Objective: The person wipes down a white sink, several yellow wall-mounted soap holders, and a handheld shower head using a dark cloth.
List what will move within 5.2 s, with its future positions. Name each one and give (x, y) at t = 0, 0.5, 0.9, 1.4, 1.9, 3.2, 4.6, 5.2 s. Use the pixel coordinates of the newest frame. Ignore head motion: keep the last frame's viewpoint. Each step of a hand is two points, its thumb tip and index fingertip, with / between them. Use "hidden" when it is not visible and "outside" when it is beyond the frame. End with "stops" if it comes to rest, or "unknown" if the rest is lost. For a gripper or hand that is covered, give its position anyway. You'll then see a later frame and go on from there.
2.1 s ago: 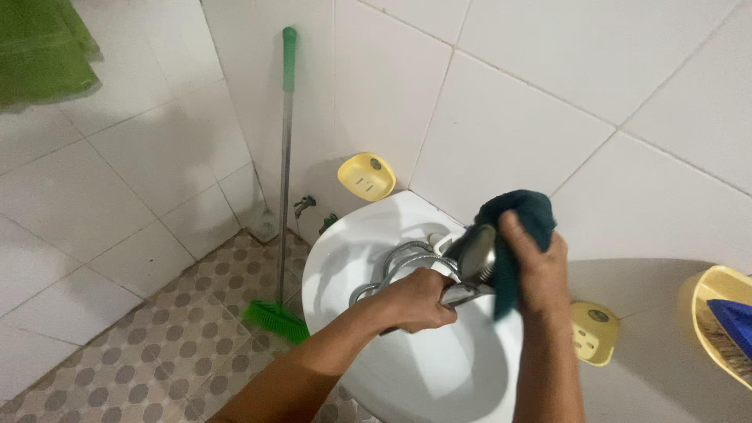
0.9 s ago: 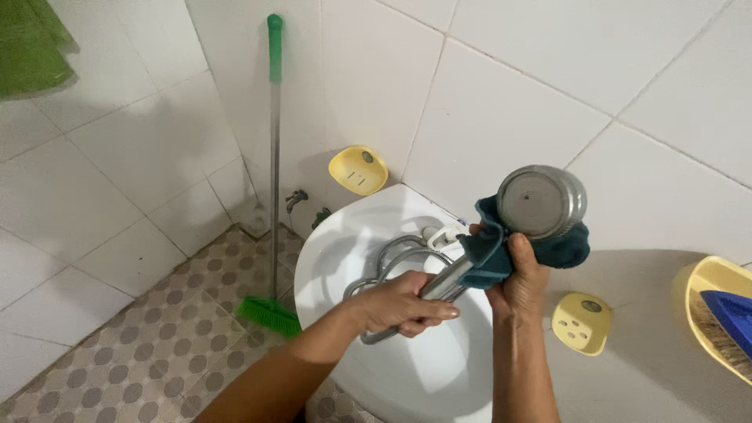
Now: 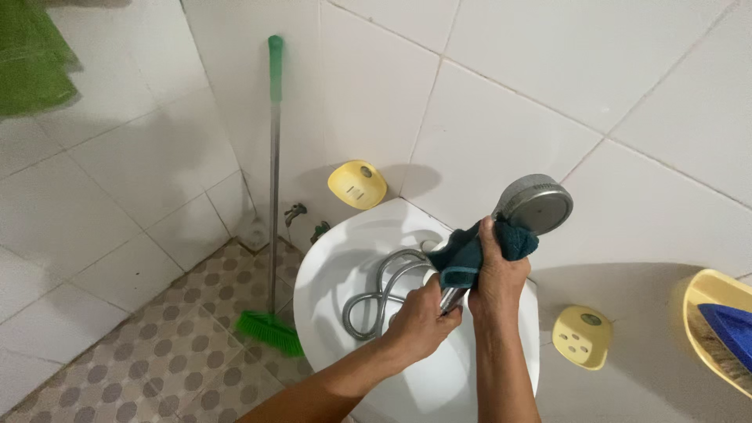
chrome handheld shower head with hose: (512, 223) (507, 213) (504, 217) (508, 237) (492, 205) (328, 167) (320, 175) (352, 195)
dark teal cloth: (477, 250) (482, 259) (486, 255) (515, 255) (483, 252) (398, 298) (469, 287) (408, 272)
left hand: (461, 309)/(444, 294) (454, 309)/(449, 285) (465, 315)/(450, 308) (461, 335)/(451, 329) (465, 307)/(449, 301) (346, 155)/(364, 178) (332, 163)/(344, 180) (364, 183)/(375, 204)
right hand: (489, 222)/(488, 225) (464, 242)/(472, 244) (492, 245)/(483, 237) (522, 234)/(502, 224) (464, 247)/(477, 237) (376, 308)/(389, 291) (452, 296)/(453, 292) (416, 242)/(401, 250)

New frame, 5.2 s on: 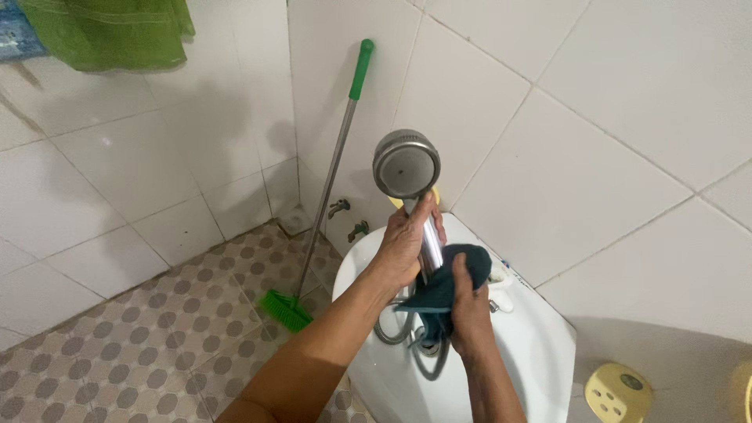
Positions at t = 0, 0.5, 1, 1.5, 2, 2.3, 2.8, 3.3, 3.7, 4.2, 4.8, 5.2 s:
chrome handheld shower head with hose: (415, 201) (433, 198) (470, 221) (484, 236) (511, 260) (498, 236) (504, 262) (490, 226) (495, 257) (483, 220) (496, 225) (511, 213)
dark teal cloth: (449, 287) (465, 292) (494, 231) (516, 249) (548, 223) (523, 249) (536, 219) (494, 247) (533, 214) (485, 243) (530, 231) (527, 233)
left hand: (429, 192)/(434, 214) (465, 233)/(450, 222) (472, 290)/(474, 268) (472, 297)/(474, 285) (482, 308)/(485, 290) (479, 301)/(481, 284) (483, 309)/(486, 284) (476, 304)/(477, 292) (478, 307)/(482, 287) (473, 301)/(472, 291) (476, 294)/(472, 288) (466, 290)/(467, 281)
right hand: (463, 259)/(445, 264) (459, 275)/(452, 278) (466, 227)/(509, 194) (501, 230)/(498, 232) (533, 194)/(532, 200) (512, 230)/(523, 227) (517, 201)/(518, 201) (461, 251)/(519, 218) (517, 190)/(521, 198) (453, 239)/(505, 208) (544, 202)/(526, 199) (497, 217)/(519, 206)

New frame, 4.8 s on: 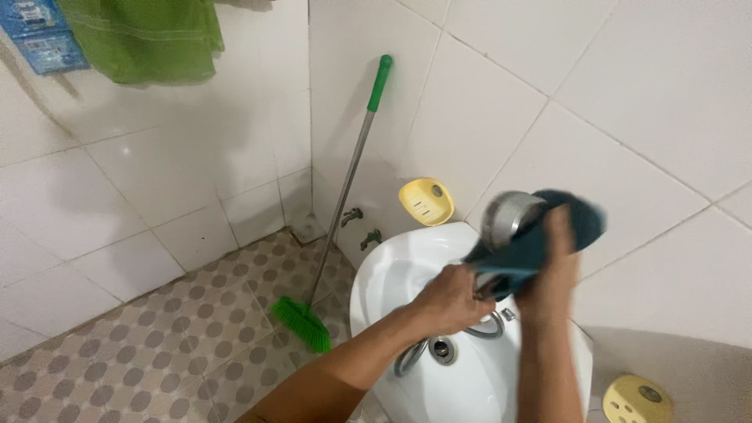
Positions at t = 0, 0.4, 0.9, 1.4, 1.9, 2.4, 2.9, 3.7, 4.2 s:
chrome handheld shower head with hose: (508, 235) (523, 224) (502, 280) (507, 278) (528, 324) (529, 245) (573, 233) (567, 228) (577, 238)
dark teal cloth: (543, 241) (540, 243) (542, 267) (536, 247) (567, 281) (500, 283) (535, 259) (533, 262) (560, 264)
left hand: (488, 303)/(484, 297) (478, 299)/(479, 290) (473, 345)/(469, 328) (474, 322)/(472, 301) (476, 343)/(480, 323) (513, 310)/(519, 284) (492, 321)/(480, 307) (501, 315)/(492, 294) (495, 335)/(487, 321)
right hand: (557, 213)/(538, 209) (511, 227)/(532, 216) (542, 239)/(541, 234) (516, 232)/(535, 231) (586, 257)/(527, 277) (495, 262)/(511, 257) (529, 246)/(553, 232) (522, 247)/(535, 243) (560, 240)/(582, 230)

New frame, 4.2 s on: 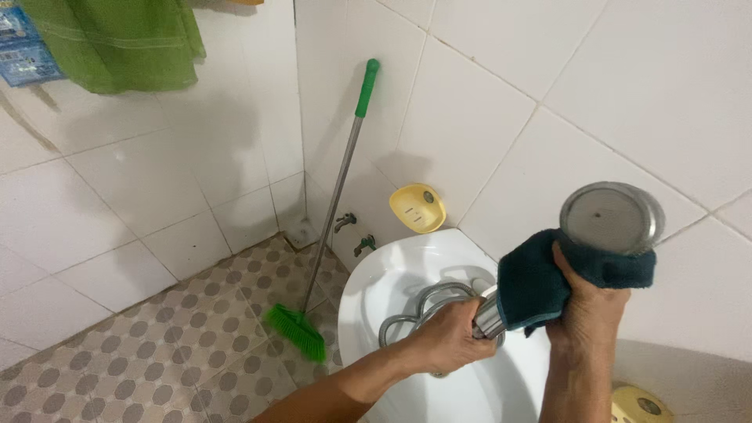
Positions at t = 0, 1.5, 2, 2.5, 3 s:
chrome handheld shower head with hose: (576, 244) (562, 246) (535, 262) (558, 294) (539, 293)
dark teal cloth: (558, 273) (538, 284) (599, 298) (640, 248) (585, 242)
left hand: (492, 345)/(485, 330) (497, 353)/(490, 338) (505, 348)/(484, 338) (491, 354)/(477, 345) (488, 354)/(477, 346)
right hand: (557, 248)/(580, 237) (546, 266)/(555, 261) (617, 291)/(618, 290) (617, 232)/(621, 234) (559, 237)/(568, 236)

